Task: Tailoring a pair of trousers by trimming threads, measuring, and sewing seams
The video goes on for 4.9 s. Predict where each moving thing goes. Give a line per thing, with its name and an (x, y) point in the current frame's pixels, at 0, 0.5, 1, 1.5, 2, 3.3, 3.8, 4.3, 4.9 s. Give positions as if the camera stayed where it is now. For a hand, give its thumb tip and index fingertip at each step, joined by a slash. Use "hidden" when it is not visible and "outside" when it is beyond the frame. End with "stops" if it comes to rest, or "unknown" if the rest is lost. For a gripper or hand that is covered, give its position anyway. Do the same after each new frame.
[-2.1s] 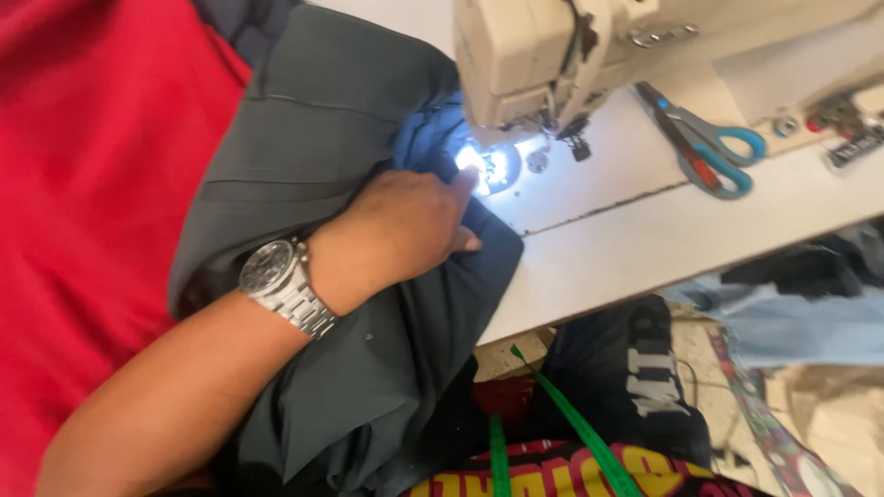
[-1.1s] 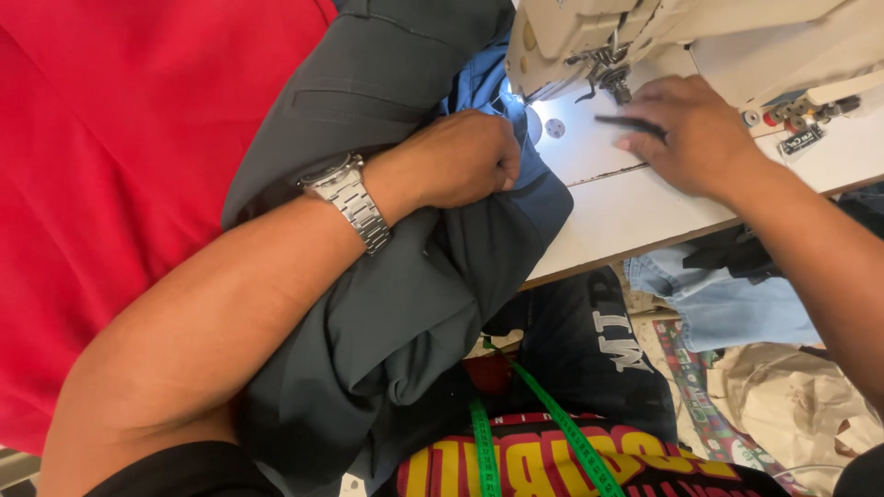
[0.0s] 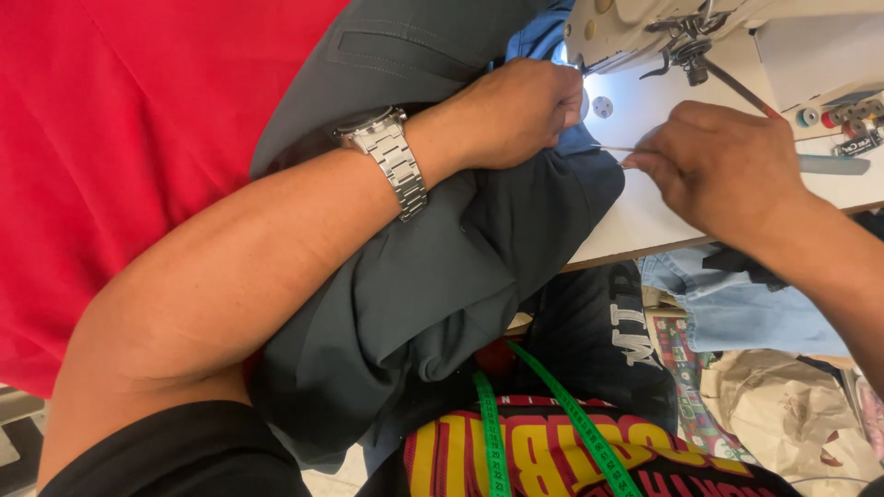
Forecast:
dark gray trousers: (442, 221) (449, 220) (443, 222) (445, 221) (451, 227) outside outside outside outside
scissors with blue and gray handles: (732, 159) (715, 146) (748, 180) (825, 173) (727, 169) outside outside outside outside
left hand: (561, 111)/(560, 131) (575, 110)/(569, 122) (550, 149)/(553, 134) (530, 164)/(541, 114) (519, 163)/(526, 138) outside outside outside outside
right hand: (628, 154)/(656, 150) (614, 139)/(598, 135) (627, 195)/(618, 181) (663, 171)/(687, 183) (602, 163)/(600, 166) (502, 482)/(499, 466) outside outside outside

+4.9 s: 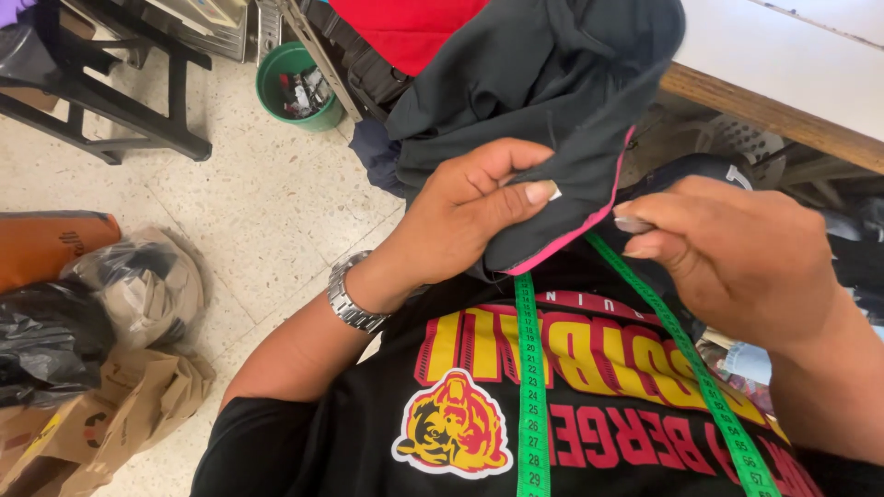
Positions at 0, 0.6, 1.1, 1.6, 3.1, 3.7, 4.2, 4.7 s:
dark gray trousers: (532, 110) (538, 118) (544, 102) (525, 161) (515, 172) (535, 145) (620, 196) (662, 217)
scissors with blue and gray handles: (642, 225) (658, 242) (641, 224) (597, 329) (623, 222) (624, 232) (766, 116) outside
left hand: (546, 193)/(564, 171) (536, 179)/(546, 119) (531, 173)/(519, 38) (572, 181)/(543, 202) (553, 237)/(558, 244) (540, 193)/(532, 205) (568, 174)/(604, 182) outside/(745, 118)
right hand: (634, 242)/(620, 221) (601, 246)/(627, 240) (598, 220)/(634, 228) (604, 275)/(605, 282) (616, 237)/(618, 226) (607, 202)/(591, 194) (691, 147)/(685, 141) outside

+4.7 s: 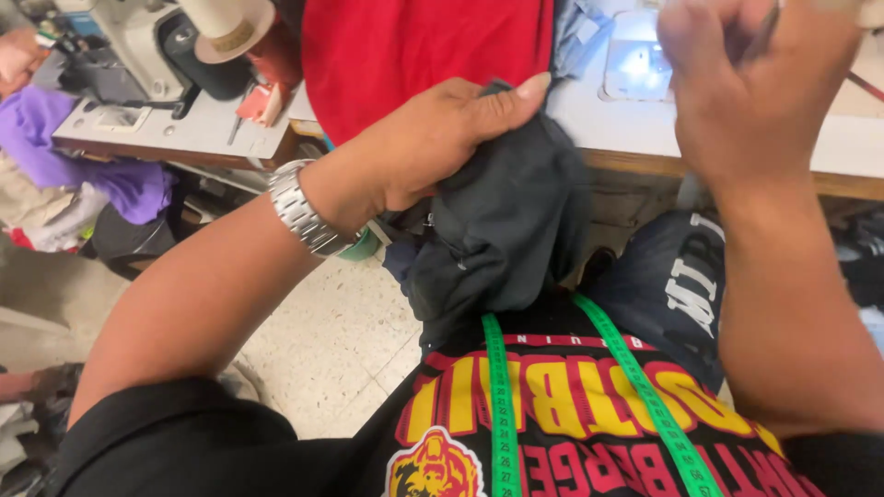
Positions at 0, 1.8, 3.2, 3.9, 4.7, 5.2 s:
dark gray trousers: (497, 221) (562, 183) (524, 259) (495, 237) (496, 234) (499, 231)
scissors with blue and gray handles: (757, 41) outside (575, 185) (581, 276) (597, 281) (608, 293)
left hand: (544, 83)/(520, 162) (466, 239)/(488, 210) (502, 235)/(511, 258) (500, 261)/(506, 259) (510, 266)/(517, 256) (516, 276)/(503, 249)
right hand: (680, 7)/(723, 68) outside/(734, 6) (513, 202)/(548, 184) (549, 267)/(553, 267) (561, 277)/(560, 286) (563, 288)/(571, 298)

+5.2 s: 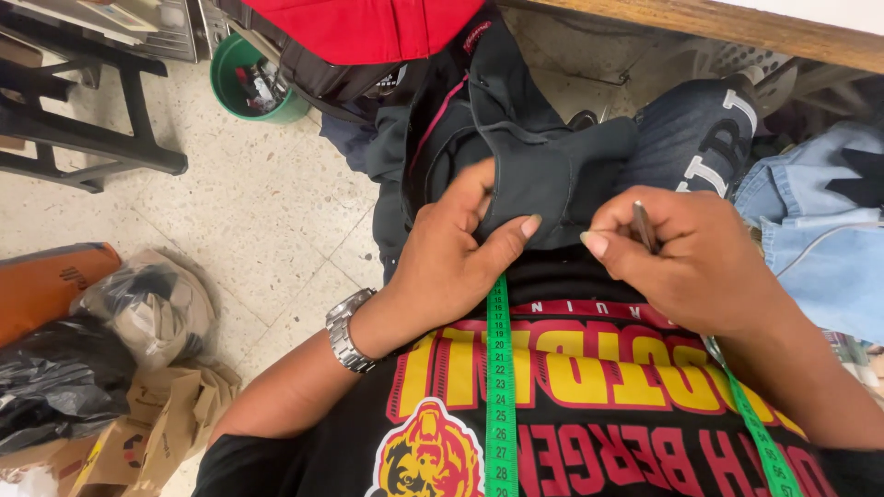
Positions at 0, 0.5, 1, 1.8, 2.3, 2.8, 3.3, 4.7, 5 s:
dark gray trousers: (511, 152) (515, 146) (516, 142) (525, 147) (522, 148) (542, 162) (532, 168) (516, 172) (510, 170)
scissors with blue and gray handles: (656, 251) (635, 267) (634, 237) (664, 256) (625, 220) (661, 190) (726, 184) (649, 250) (661, 235)
left hand: (533, 227)/(513, 180) (550, 226)/(553, 229) (529, 229)/(527, 230) (550, 257)/(543, 253) (536, 238)/(534, 239) (502, 171)/(509, 177) (498, 140)/(508, 145) (514, 230)/(533, 226) (519, 235)/(537, 248)
right hand: (592, 237)/(601, 252) (575, 277)/(594, 235) (616, 241)/(617, 222) (589, 254)/(599, 235) (616, 234)/(612, 212) (610, 174)/(612, 192) (667, 161)/(666, 182) (578, 237)/(584, 222) (595, 231)/(584, 222)

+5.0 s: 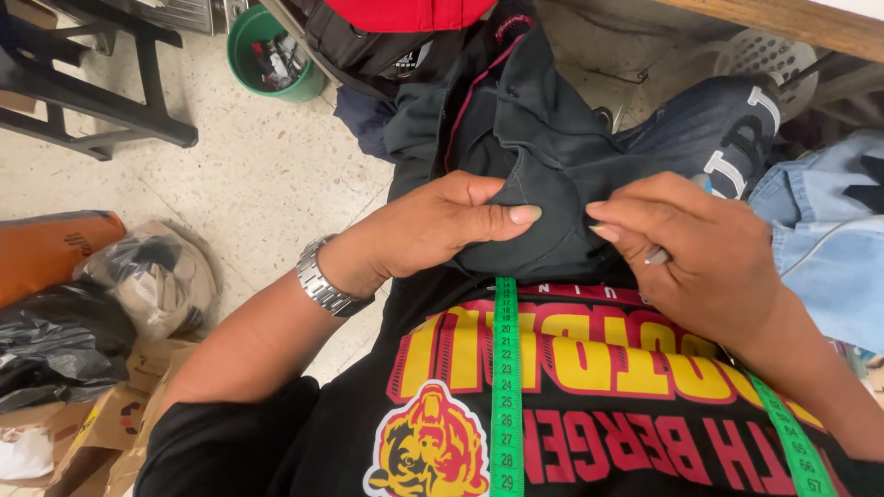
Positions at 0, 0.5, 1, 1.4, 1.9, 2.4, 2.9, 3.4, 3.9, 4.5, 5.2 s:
dark gray trousers: (525, 152) (528, 158) (532, 157) (535, 155) (535, 162) (542, 155) (547, 154) (537, 152) (550, 159) (531, 169) (519, 154)
scissors with blue and gray handles: (677, 228) (674, 241) (689, 241) (687, 248) (698, 249) (705, 267) (704, 258) (625, 155) (661, 145) (631, 134) (645, 175)
left hand: (530, 219)/(547, 234) (544, 222)/(526, 246) (554, 234)/(503, 251) (552, 234)/(489, 238) (559, 246)/(490, 251) (550, 243)/(515, 260) (533, 195)/(535, 228) (546, 225)/(538, 195) (543, 252)/(545, 215) (479, 252)/(495, 223) (479, 52)/(528, 78)
right hand: (608, 220)/(597, 210) (617, 234)/(606, 233) (616, 235)/(606, 225) (635, 245)/(625, 242) (631, 242)/(611, 238) (648, 250)/(647, 252) (654, 236)/(640, 235) (569, 157)/(595, 153) (599, 128)/(624, 131) (576, 124)/(595, 136) (522, 207)/(545, 169)

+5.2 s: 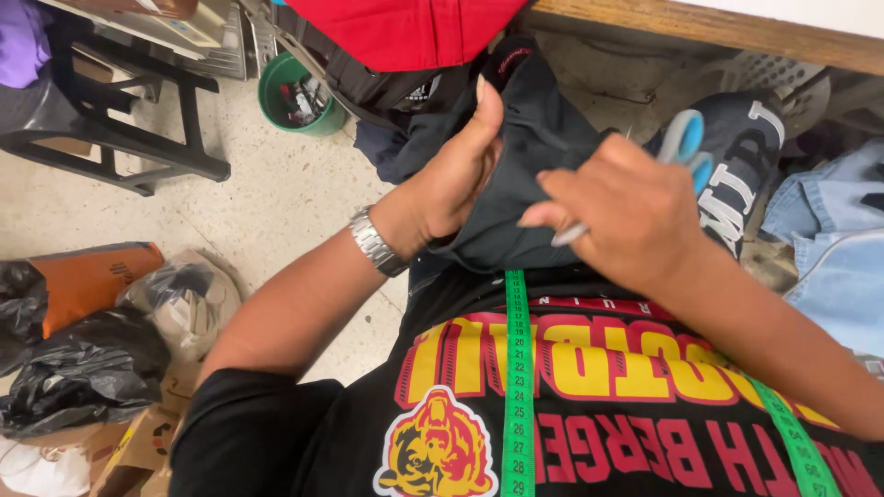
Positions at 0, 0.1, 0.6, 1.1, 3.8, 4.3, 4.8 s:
dark gray trousers: (525, 173) (533, 162) (537, 172) (558, 176) hidden hidden hidden
scissors with blue and gray handles: (642, 186) (639, 204) (689, 229) (649, 175) outside stops
left hand: (483, 84)/(531, 104) (506, 71)/(548, 101) (504, 130)/(555, 115) (560, 258)/(594, 219) unknown
right hand: (525, 218)/(547, 184) (515, 232)/(531, 196) (586, 228)/(598, 213) (584, 194)/(585, 172) unknown

